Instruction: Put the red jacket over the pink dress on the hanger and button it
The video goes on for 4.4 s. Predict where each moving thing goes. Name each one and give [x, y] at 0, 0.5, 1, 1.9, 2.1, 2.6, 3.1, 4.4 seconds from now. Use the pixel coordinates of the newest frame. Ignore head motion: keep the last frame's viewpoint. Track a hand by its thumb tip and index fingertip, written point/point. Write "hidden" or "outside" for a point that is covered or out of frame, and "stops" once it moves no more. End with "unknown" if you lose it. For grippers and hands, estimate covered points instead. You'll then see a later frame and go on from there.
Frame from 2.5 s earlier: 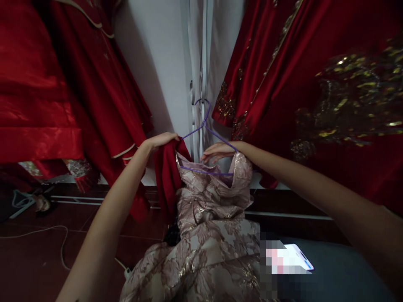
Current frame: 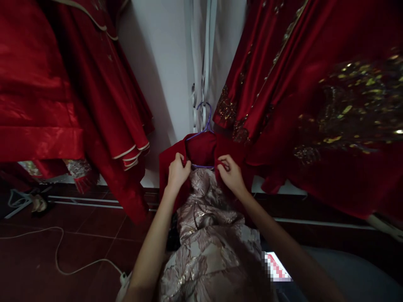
red jacket: [207, 154] [209, 166] [207, 167] [207, 167] [208, 166] [207, 166] [207, 171] [205, 168]
left hand: [189, 162]/[187, 161] [202, 175]/[198, 166] [202, 175]/[201, 172] [204, 178]/[205, 175] [204, 177]/[206, 176] [206, 182]/[205, 173] [207, 187]/[210, 187] [195, 187]/[197, 180]
right hand: [218, 165]/[218, 161] [209, 173]/[206, 163] [207, 174]/[207, 170] [207, 175]/[205, 165] [207, 175]/[204, 164] [231, 186]/[230, 184] [219, 200]/[210, 189] [194, 193]/[199, 185]

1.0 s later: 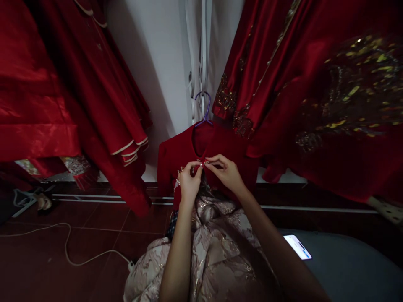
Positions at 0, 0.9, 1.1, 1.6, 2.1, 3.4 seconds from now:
left hand: [202, 168]/[201, 165] [204, 170]/[205, 167] [205, 170]/[207, 168] [207, 174]/[205, 166] [208, 179]/[211, 180] [196, 180]/[198, 173]
right hand: [208, 166]/[208, 162] [208, 168]/[205, 158] [207, 168]/[204, 157] [232, 178]/[231, 175] [220, 192]/[211, 182] [195, 186]/[200, 178]

